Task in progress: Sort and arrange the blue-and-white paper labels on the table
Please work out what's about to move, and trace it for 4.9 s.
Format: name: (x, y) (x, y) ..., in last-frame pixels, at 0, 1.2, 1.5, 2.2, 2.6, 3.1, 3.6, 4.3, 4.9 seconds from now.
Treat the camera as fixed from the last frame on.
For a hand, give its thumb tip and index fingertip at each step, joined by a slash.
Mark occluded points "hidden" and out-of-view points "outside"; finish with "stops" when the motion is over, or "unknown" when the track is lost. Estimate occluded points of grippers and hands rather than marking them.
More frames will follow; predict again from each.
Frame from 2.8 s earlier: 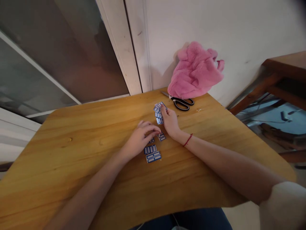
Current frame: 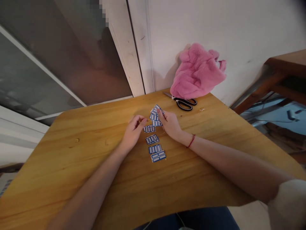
bunch of blue-and-white paper labels: (156, 116) (152, 120) (153, 120) (154, 119) (153, 119) (162, 111) stops
left hand: (146, 120)/(147, 123) (150, 122)/(149, 122) (147, 120)/(146, 120) (148, 120)/(147, 122) (147, 120)/(148, 126) (146, 125)/(140, 126) (149, 130)/(145, 127) (148, 127)/(149, 126) (152, 130)/(158, 125)
right hand: (158, 111)/(161, 122) (152, 117)/(155, 123) (154, 115)/(157, 123) (155, 113)/(160, 123) (154, 114)/(159, 124) (164, 103)/(165, 116) (163, 104)/(164, 116) stops

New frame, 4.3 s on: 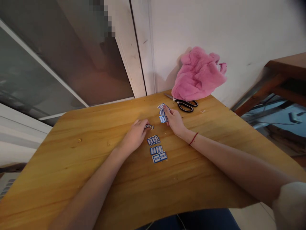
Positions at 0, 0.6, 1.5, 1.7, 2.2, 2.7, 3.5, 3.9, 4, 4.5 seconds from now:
bunch of blue-and-white paper labels: (163, 113) (162, 113) (163, 113) (162, 113) (162, 113) (161, 114) (157, 116) (153, 117) stops
small stack of blue-and-white labels: (149, 127) (153, 129) (150, 130) (149, 129) (152, 133) stops
left hand: (149, 128)/(151, 127) (153, 131)/(159, 126) (152, 131)/(156, 127) (151, 130)/(152, 127) (153, 130)/(153, 130) (152, 129)/(153, 126) (159, 126)/(158, 125) (150, 120)/(150, 122) (150, 120)/(150, 121) (150, 119)/(149, 123)
right hand: (164, 106)/(166, 118) (163, 106)/(165, 118) (163, 106)/(165, 119) (163, 106)/(165, 118) (163, 106)/(165, 119) (162, 107)/(165, 120) (158, 115)/(159, 122) stops

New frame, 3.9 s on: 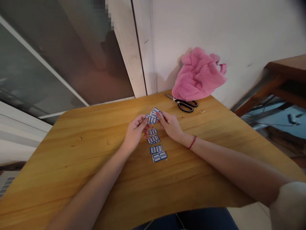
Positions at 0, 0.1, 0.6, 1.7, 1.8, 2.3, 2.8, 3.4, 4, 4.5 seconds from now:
bunch of blue-and-white paper labels: (153, 116) (153, 116) (152, 118) (151, 120) (150, 120) (149, 119) (148, 120) (150, 119) (149, 118) (146, 120)
left hand: (150, 119)/(151, 121) (150, 119)/(150, 120) (150, 118)/(149, 122) (150, 119)/(150, 122) (151, 119)/(150, 122) (147, 117)/(144, 122) (148, 118)/(143, 124) (149, 119)/(146, 123) (151, 122)/(150, 119) (147, 121)/(147, 121)
right hand: (158, 113)/(159, 122) (158, 113)/(159, 123) (156, 114)/(159, 123) (153, 117)/(159, 125) (153, 118)/(158, 126) (157, 114)/(156, 127) (153, 117)/(155, 129) (154, 116)/(156, 126) (152, 118)/(155, 126) (151, 122)/(152, 125)

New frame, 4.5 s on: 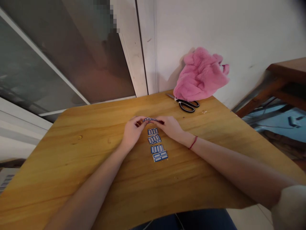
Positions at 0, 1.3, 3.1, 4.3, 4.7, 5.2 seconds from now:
bunch of blue-and-white paper labels: (148, 119) (150, 123) hidden (146, 145) stops
small stack of blue-and-white labels: (153, 132) (153, 132) (153, 132) (153, 132) (145, 149) (146, 162)

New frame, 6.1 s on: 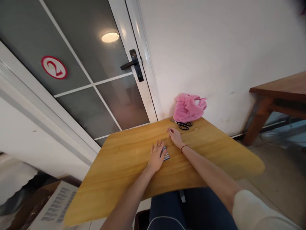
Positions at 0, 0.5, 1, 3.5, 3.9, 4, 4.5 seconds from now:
bunch of blue-and-white paper labels: (157, 153) (158, 155) (160, 154) (161, 149) (157, 146) (156, 146) (151, 143)
left hand: (164, 150)/(163, 141) (156, 163)/(154, 149) (160, 158)/(159, 147) unknown
right hand: (169, 129)/(167, 132) (163, 163)/(160, 148) (162, 158)/(159, 147) (158, 135)/(156, 134) unknown

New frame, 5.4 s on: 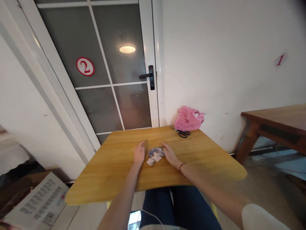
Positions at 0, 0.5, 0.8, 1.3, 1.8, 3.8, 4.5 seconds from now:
bunch of blue-and-white paper labels: (156, 155) (158, 155) (159, 158) (163, 154) hidden (154, 133) (146, 129)
left hand: (144, 145)/(145, 144) (155, 154)/(152, 145) (164, 166)/(158, 148) (167, 157)/(165, 147) (164, 152)/(164, 152) (154, 128)/(155, 127) (144, 125)/(146, 123)
right hand: (163, 149)/(160, 143) (164, 144)/(160, 144) (159, 147)/(157, 145) (164, 145)/(163, 144) (167, 142)/(165, 142) (152, 126)/(153, 127) (143, 159)/(145, 148)

